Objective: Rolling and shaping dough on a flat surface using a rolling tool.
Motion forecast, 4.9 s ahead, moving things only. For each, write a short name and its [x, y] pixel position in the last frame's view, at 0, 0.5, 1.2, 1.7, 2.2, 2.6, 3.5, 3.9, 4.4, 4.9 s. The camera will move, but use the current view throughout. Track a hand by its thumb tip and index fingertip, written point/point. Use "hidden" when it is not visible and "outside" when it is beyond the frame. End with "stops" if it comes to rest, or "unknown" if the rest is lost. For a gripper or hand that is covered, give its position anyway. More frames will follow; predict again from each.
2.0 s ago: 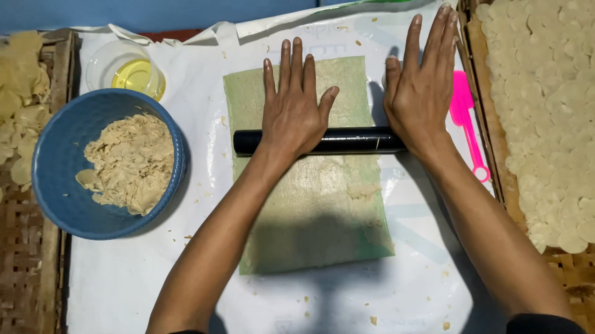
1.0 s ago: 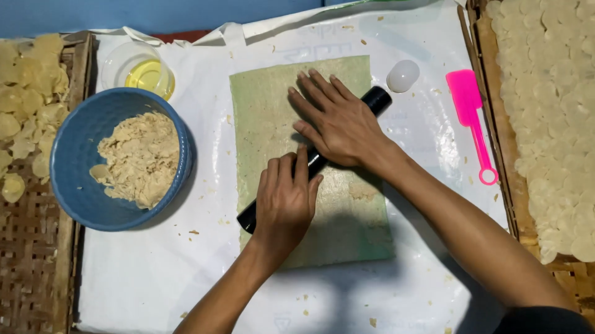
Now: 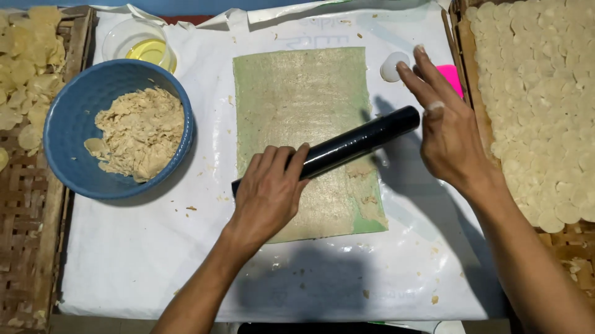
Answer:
black rolling pin: [327, 155] [338, 166] [313, 158] [324, 164] [336, 152] [344, 143] [351, 160] [349, 140] [351, 158] [350, 179]
left hand: [307, 175]/[304, 144] [305, 200]/[321, 182] [287, 198]/[281, 167] [298, 199]/[294, 166] [310, 174]/[316, 146] [317, 161]/[326, 135] [338, 187]/[323, 145] [341, 107]/[311, 77] [338, 134]/[315, 101] [342, 200]/[322, 158]
right hand: [432, 101]/[398, 67] [430, 107]/[406, 94] [410, 152]/[405, 137] [372, 180]/[374, 171] [381, 199]/[371, 180] [382, 117]/[386, 93] [389, 168]/[393, 127] [382, 102]/[395, 68] [388, 123]/[405, 85] [398, 181]/[402, 141]

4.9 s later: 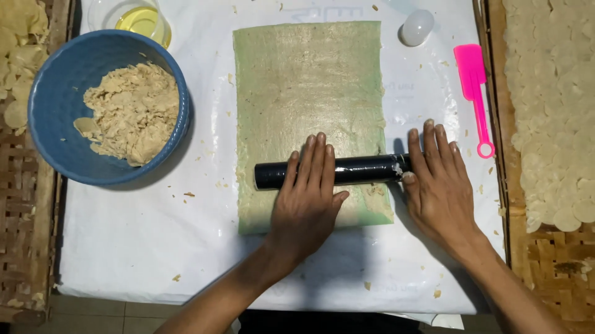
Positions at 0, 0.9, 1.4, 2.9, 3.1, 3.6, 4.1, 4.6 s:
black rolling pin: [357, 170] [359, 175] [353, 163] [356, 184] [355, 183] [363, 174] [355, 215] [328, 183]
left hand: [348, 191]/[329, 147] [354, 170]/[326, 128] [335, 170]/[339, 143] [324, 188]/[338, 164] [350, 196]/[339, 153] [361, 173]/[339, 126] [333, 222]/[340, 207] [328, 206]/[310, 179]
right hand: [407, 173]/[414, 131] [415, 158]/[427, 114] [437, 145]/[437, 118] [415, 188]/[423, 156] [414, 188]/[424, 151] [418, 172]/[438, 132] [423, 231]/[426, 197] [315, 153]/[316, 120]

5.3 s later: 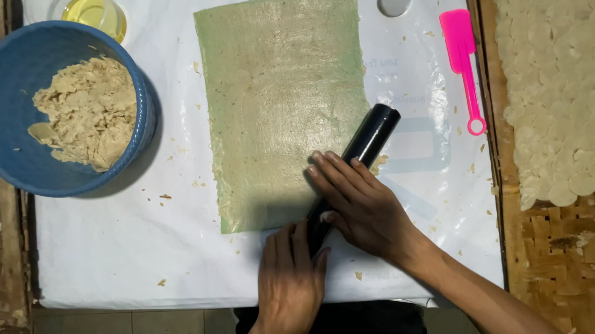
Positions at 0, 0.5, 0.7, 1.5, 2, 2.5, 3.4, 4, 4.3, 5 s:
black rolling pin: [340, 186] [352, 188] [341, 154] [348, 176] [354, 209] [349, 198] [346, 216] [354, 258] [356, 257] [362, 250]
left hand: [327, 251]/[305, 221] [305, 194]/[305, 173] [298, 168]/[302, 140] [334, 212]/[311, 166] [344, 243]/[321, 207] [331, 204]/[327, 185] [329, 251]/[314, 210] [334, 273]/[319, 247] [332, 270]/[322, 243] [342, 270]/[324, 236]
right hand: [317, 217]/[308, 168] [464, 183]/[434, 116] [413, 98]/[410, 67] [405, 180]/[415, 136] [431, 238]/[423, 208] [425, 168]/[426, 168] [409, 234]/[420, 193] [382, 295]/[410, 227] [375, 278]/[379, 236] [403, 278]/[399, 266]

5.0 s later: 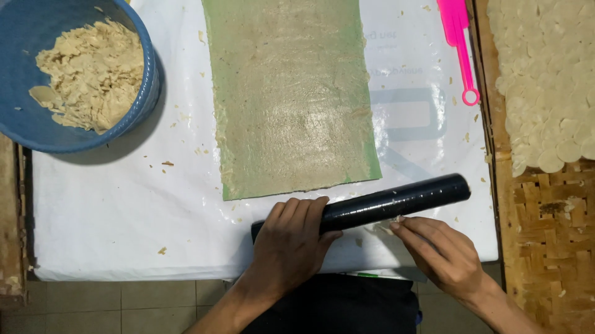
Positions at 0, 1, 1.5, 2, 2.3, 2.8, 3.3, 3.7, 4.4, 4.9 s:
black rolling pin: [363, 210] [311, 170] [340, 161] [349, 160] [336, 167] [296, 144] [263, 155] [178, 198] [131, 226] [89, 193]
left hand: [344, 229]/[326, 198] [284, 196]/[322, 205] [335, 211]/[309, 187] [342, 221]/[318, 174] [334, 208]/[303, 170] [301, 188]/[267, 153] [277, 200]/[251, 167] [205, 231]/[193, 203] [157, 248]/[136, 227] [128, 220]/[92, 187]
right hand: [399, 241]/[396, 228] [367, 135]/[367, 125] [375, 138]/[355, 127] [387, 145]/[367, 132] [388, 146]/[360, 139] [372, 130]/[372, 112] [364, 140]/[358, 124] [379, 127]/[368, 108] outside outside

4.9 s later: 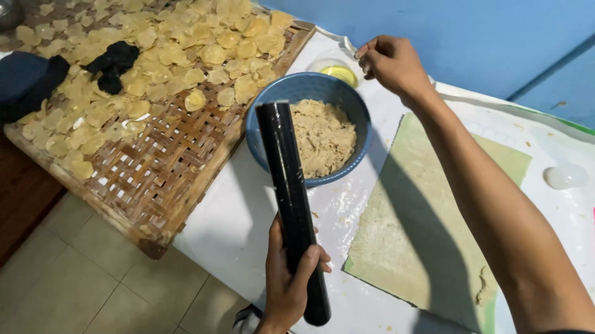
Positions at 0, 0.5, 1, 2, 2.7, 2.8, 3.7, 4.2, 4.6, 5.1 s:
black rolling pin: [295, 213] [455, 185] [513, 204] [536, 198] [480, 294] [479, 295] [488, 298] [486, 259] [488, 227] [486, 269]
left hand: [312, 250]/[293, 208] [436, 252]/[421, 208] [474, 237]/[445, 233] [588, 248]/[582, 237] [473, 306]/[481, 271] [470, 302]/[483, 273] [468, 306]/[491, 272] [494, 267]/[484, 217] [507, 192]/[486, 152] [473, 273]/[481, 244]
right hand: [367, 54]/[359, 59] [447, 149]/[519, 110] [518, 174]/[510, 176] [481, 267]/[487, 262] [517, 330]/[543, 293] [512, 329]/[537, 295] outside/[565, 300] [535, 272]/[551, 242] [565, 205]/[582, 181] [545, 284]/[559, 255]

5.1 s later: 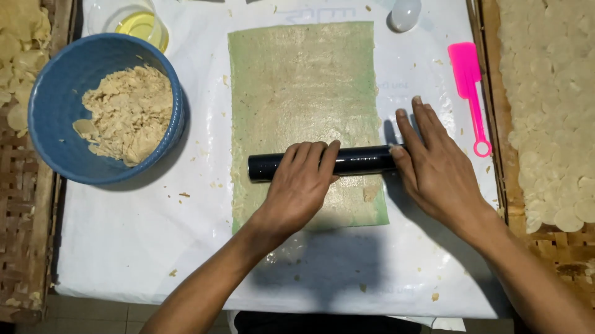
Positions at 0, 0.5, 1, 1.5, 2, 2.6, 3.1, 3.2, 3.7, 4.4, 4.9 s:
black rolling pin: [348, 161] [342, 93] [352, 150] [350, 143] [356, 185] [359, 200] [372, 243] [373, 246] [337, 189] [349, 242] [353, 267]
left hand: [338, 172]/[334, 140] [334, 73]/[311, 47] [340, 197]/[327, 155] [344, 109]/[317, 75] [346, 213]/[339, 173] [357, 209]/[327, 164] [346, 266]/[343, 240] [341, 264]/[341, 231] [337, 197]/[316, 155] [342, 304]/[327, 260] [334, 282]/[324, 252]
right hand: [395, 149]/[403, 113] [352, 42]/[368, 6] [385, 178]/[386, 134] [382, 100]/[396, 66] [403, 203]/[407, 161] [382, 197]/[394, 152] [419, 280]/[420, 248] [421, 269]/[421, 241] [370, 165]/[385, 127] [397, 292]/[397, 252] [398, 281]/[402, 246]

